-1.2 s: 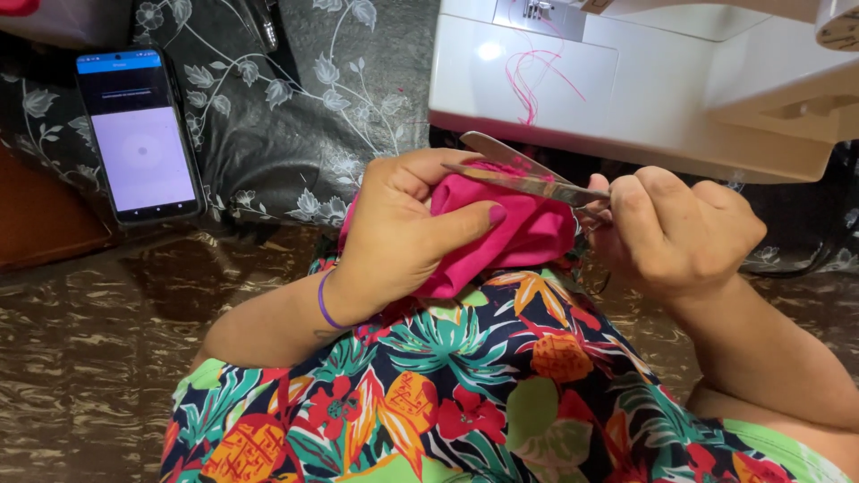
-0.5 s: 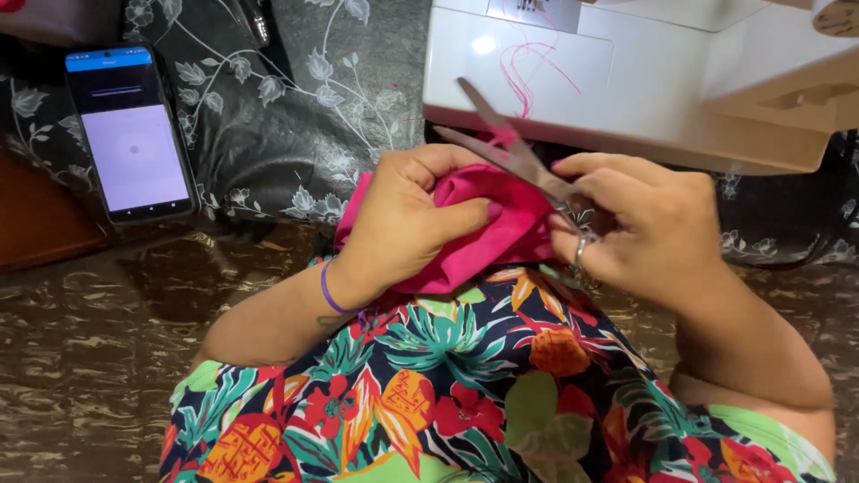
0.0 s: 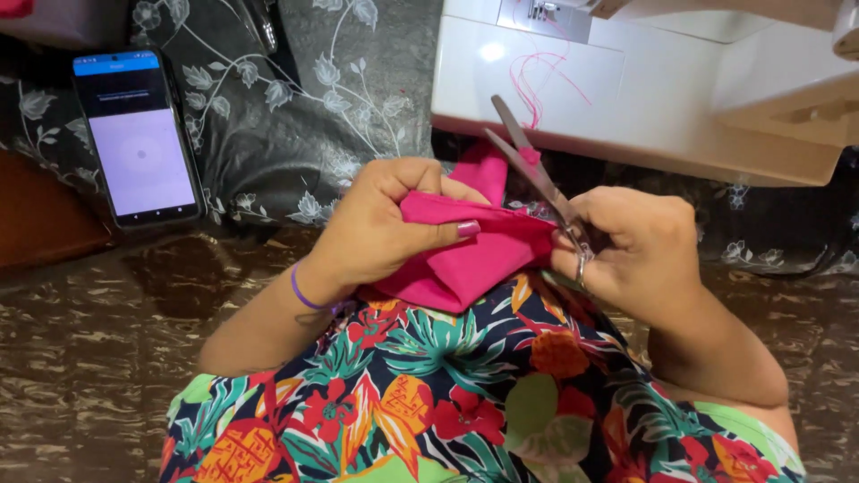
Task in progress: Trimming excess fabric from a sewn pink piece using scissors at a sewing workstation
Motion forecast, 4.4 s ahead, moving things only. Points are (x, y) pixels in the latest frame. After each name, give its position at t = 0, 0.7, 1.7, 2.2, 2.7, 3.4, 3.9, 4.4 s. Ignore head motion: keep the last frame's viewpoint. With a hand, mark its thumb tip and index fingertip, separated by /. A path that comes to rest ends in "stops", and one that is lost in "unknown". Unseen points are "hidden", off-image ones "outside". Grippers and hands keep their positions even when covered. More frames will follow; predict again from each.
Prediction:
metal scissors: (550, 195) (543, 208) (560, 197) (555, 193) (551, 184) (546, 215) (551, 206) (553, 206)
left hand: (475, 229)/(423, 218) (471, 215)/(443, 190) (495, 222)/(503, 193) (494, 223)/(515, 193) (461, 214)/(405, 203) (483, 224)/(433, 191) (480, 223)/(434, 193) (483, 208)/(466, 156)
right hand: (562, 241)/(568, 229) (585, 221)/(607, 204) (611, 181)/(627, 204) (558, 231)/(584, 222) (558, 228)/(566, 216) (555, 247)/(602, 206) (595, 190)/(614, 209) (580, 216)/(618, 204)

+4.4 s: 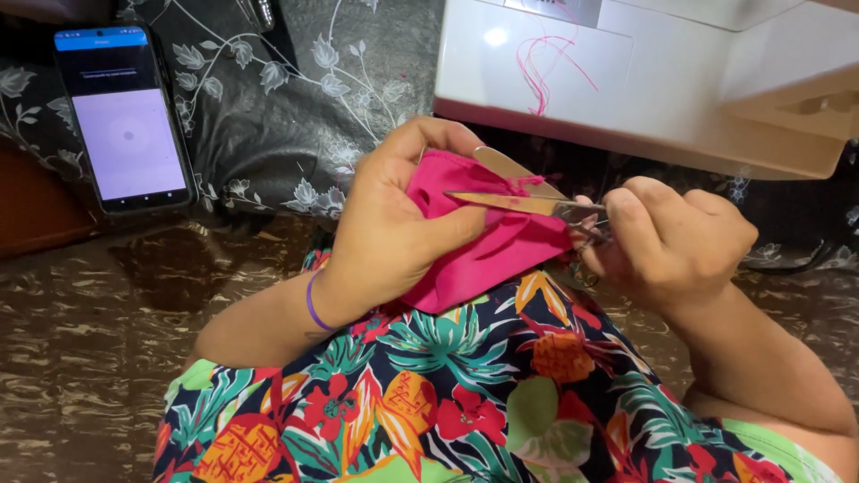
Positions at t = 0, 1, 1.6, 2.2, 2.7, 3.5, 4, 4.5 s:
metal scissors: (557, 207) (559, 197) (562, 190) (557, 198) (560, 187) (549, 202) (558, 197) (562, 197)
pink sewn fabric piece: (476, 241) (482, 242) (483, 248) (486, 247) (487, 243) (491, 252) (498, 252) (485, 252)
left hand: (490, 207)/(474, 154) (498, 198)/(499, 167) (509, 204)/(518, 178) (502, 201)/(508, 192) (501, 202)/(513, 181) (494, 204)/(516, 202) (502, 208)/(522, 201) (469, 206)/(535, 195)
right hand: (585, 216)/(622, 205) (603, 212)/(621, 200) (608, 180)/(629, 202) (585, 187)/(624, 194) (601, 173)/(625, 193) (580, 186)/(618, 195) (590, 184)/(627, 192) (596, 181)/(631, 191)

